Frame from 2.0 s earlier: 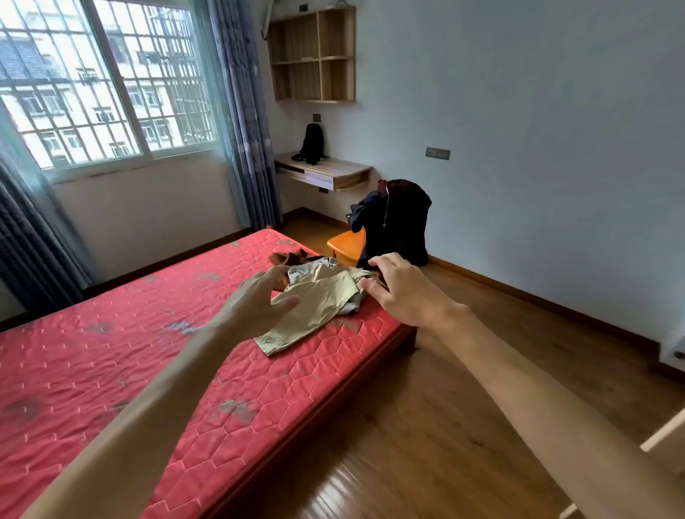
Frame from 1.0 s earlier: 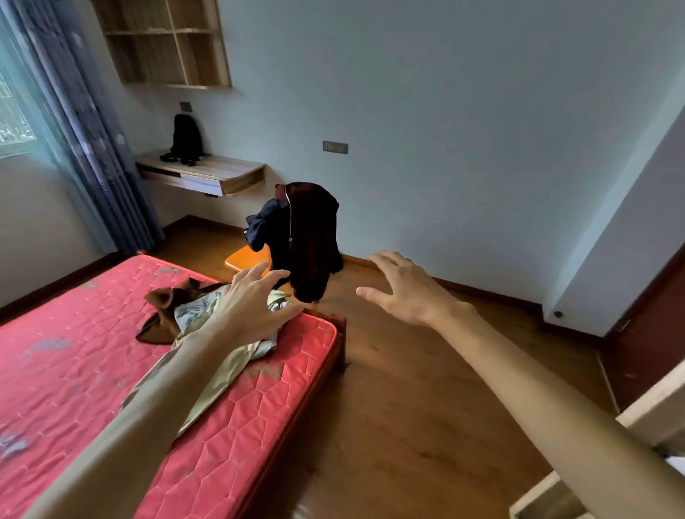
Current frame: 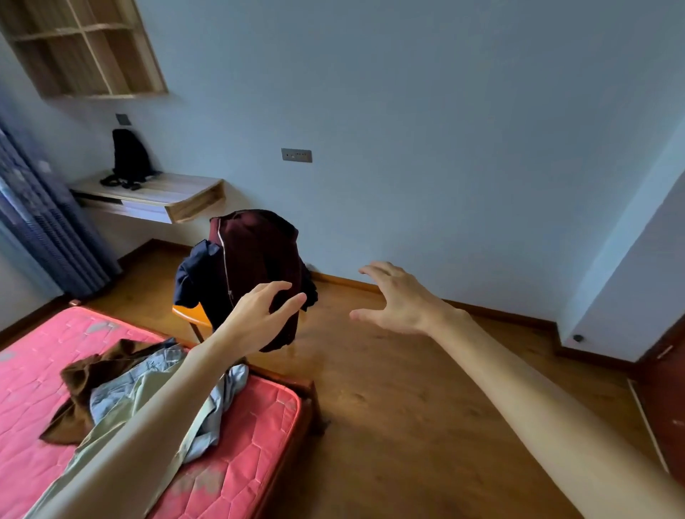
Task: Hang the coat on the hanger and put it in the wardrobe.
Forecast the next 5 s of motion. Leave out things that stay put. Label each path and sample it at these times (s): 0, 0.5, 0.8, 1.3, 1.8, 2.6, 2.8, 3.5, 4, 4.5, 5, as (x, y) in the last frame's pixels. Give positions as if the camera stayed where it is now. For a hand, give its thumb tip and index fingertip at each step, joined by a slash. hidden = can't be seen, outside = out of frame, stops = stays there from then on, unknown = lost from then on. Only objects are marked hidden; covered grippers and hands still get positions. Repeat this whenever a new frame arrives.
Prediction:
maroon zip-up coat: (260, 259) (260, 259) (260, 259) (260, 259) (260, 259) (260, 259) (260, 259) (255, 249) (287, 255) (298, 250) (310, 272)
left hand: (302, 295)/(291, 283) (327, 245)/(313, 237) (318, 210)/(306, 207) (286, 197)/(276, 191) (273, 197)/(259, 192) (247, 221)/(230, 217) (247, 229)/(230, 224) (239, 223)/(212, 221) (267, 222)/(254, 217) (272, 202)/(263, 213) (289, 205)/(288, 196)
right hand: (351, 310)/(360, 265) (361, 256)/(364, 232) (347, 220)/(352, 203) (312, 201)/(313, 188) (290, 190)/(284, 180) (262, 207)/(252, 201) (258, 211)/(252, 209) (253, 200)/(244, 200) (270, 205)/(257, 202) (265, 189)/(253, 188) (305, 222)/(274, 217)

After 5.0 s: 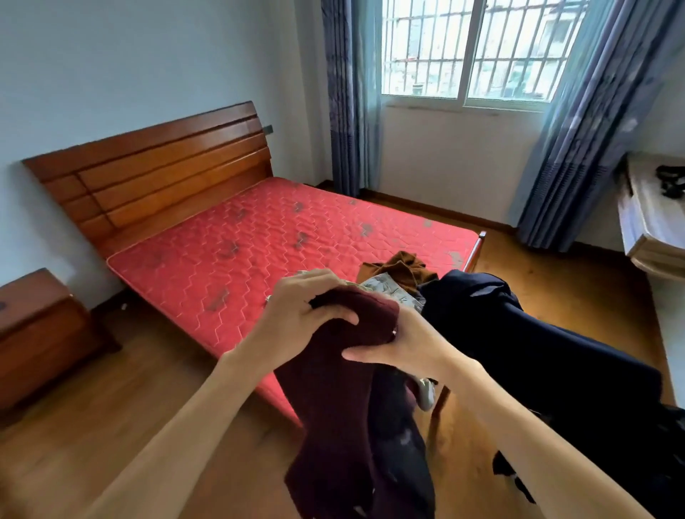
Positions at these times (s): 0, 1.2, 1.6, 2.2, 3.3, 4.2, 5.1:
maroon zip-up coat: (353, 407) (154, 390) (90, 390) outside outside outside outside
left hand: (354, 313)/(359, 304) (49, 382)/(65, 399) outside outside outside outside outside
right hand: (345, 355)/(344, 301) outside (21, 304)/(28, 241) outside outside outside outside

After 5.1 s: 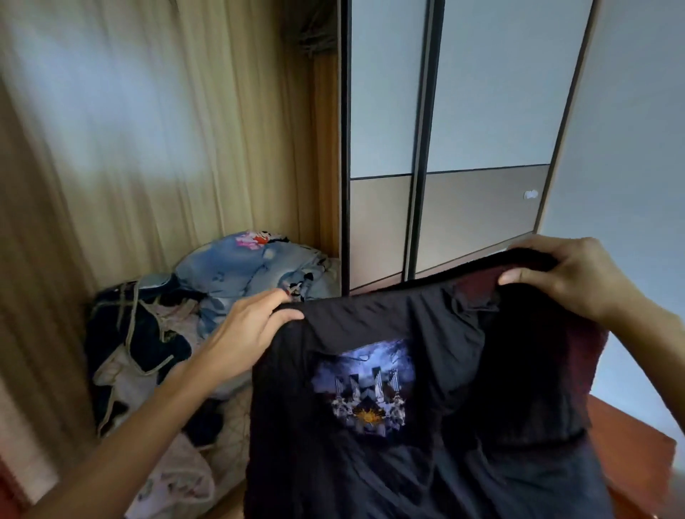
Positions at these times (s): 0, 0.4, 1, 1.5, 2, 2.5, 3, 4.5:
maroon zip-up coat: (428, 391) (330, 318) (195, 213) (146, 177) (99, 156) (74, 161) (91, 202) (309, 379)
pink clothes hanger: hidden outside outside outside outside outside (68, 86) (349, 280)
left hand: (299, 305)/(288, 314) (212, 208)/(198, 226) (97, 114)/(55, 143) (69, 18)/(51, 58) (81, 31)/(36, 65) (46, 49)/(8, 72) (48, 66)/(6, 101) (252, 241)/(243, 272)
right hand: (500, 282)/(496, 257) (400, 223)/(408, 223) (243, 114)/(252, 130) (159, 35)/(168, 68) outside outside (45, 44)/(47, 30) (350, 247)/(340, 278)

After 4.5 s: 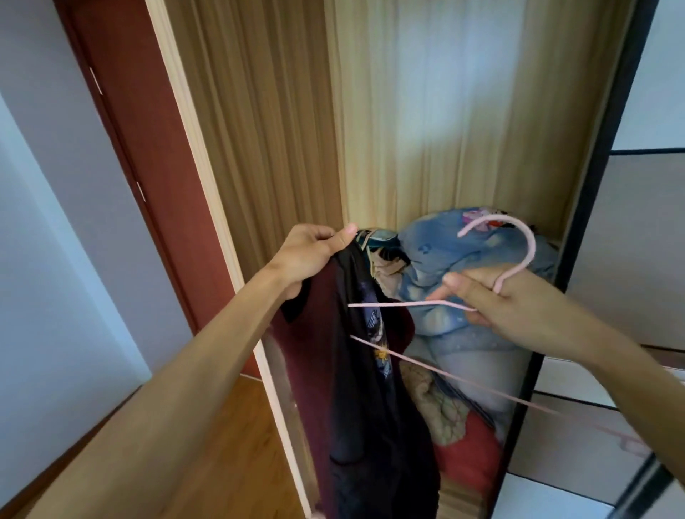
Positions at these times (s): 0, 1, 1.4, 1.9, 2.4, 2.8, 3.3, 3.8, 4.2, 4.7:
maroon zip-up coat: (353, 396) (363, 379) (338, 369) (318, 368) (277, 379) (288, 374) (319, 341) (335, 315) (314, 297) (285, 279)
pink clothes hanger: (476, 316) (402, 292) (390, 282) (358, 260) (291, 255) (262, 271) (310, 240) (308, 196) (292, 186) (290, 172)
left hand: (361, 223)/(348, 253) (409, 307)/(412, 246) (394, 287)/(392, 242) (355, 245)/(347, 236) (282, 242)/(279, 233) (257, 266)/(255, 251) (303, 239)/(300, 223) (296, 184)/(283, 191) (276, 176)/(270, 179) (292, 161)/(290, 150)
right hand: (445, 269)/(424, 306) (448, 197)/(395, 268) (431, 206)/(385, 240) (427, 354)/(420, 356) (369, 388)/(370, 380) (414, 289)/(413, 291) (355, 200)/(351, 213) (382, 201)/(380, 218) (380, 260)/(380, 170) (299, 240)/(336, 221)

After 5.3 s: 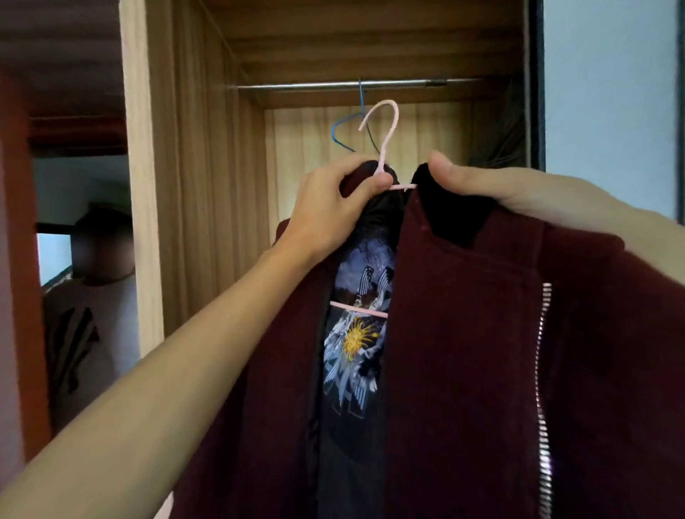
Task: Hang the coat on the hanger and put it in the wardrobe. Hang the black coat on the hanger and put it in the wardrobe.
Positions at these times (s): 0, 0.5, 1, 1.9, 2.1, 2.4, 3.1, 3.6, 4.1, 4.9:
maroon zip-up coat: (412, 353) (348, 293) (304, 239) (304, 227) (310, 230) (309, 230) (292, 261) (297, 294) (317, 276) hidden
pink clothes hanger: (390, 184) (308, 127) (287, 111) (286, 112) (285, 109) (282, 105) (282, 106) (282, 106) hidden hidden
left hand: (385, 175)/(385, 177) (289, 127)/(309, 150) (258, 130)/(281, 150) (270, 126)/(282, 132) (270, 131)/(282, 138) (261, 133)/(277, 144) (266, 178)/(274, 184) (261, 281)/(257, 271) (185, 429)/(173, 412) unknown
right hand: (426, 168)/(395, 213) (292, 130)/(320, 152) (275, 111)/(295, 129) (268, 116)/(291, 121) (266, 112)/(285, 124) (274, 104)/(284, 116) (301, 160)/(314, 183) (300, 280)/(308, 272) (258, 411)/(267, 385) unknown

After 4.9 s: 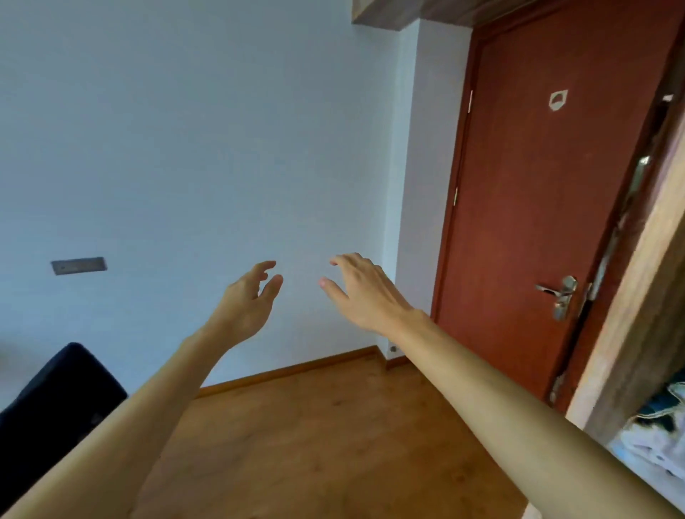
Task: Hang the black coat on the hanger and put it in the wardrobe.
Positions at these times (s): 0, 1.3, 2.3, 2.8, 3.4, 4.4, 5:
left hand: (277, 273)/(274, 261) outside outside outside outside outside outside
right hand: (324, 277)/(334, 259) outside outside outside outside outside outside/(9, 412)

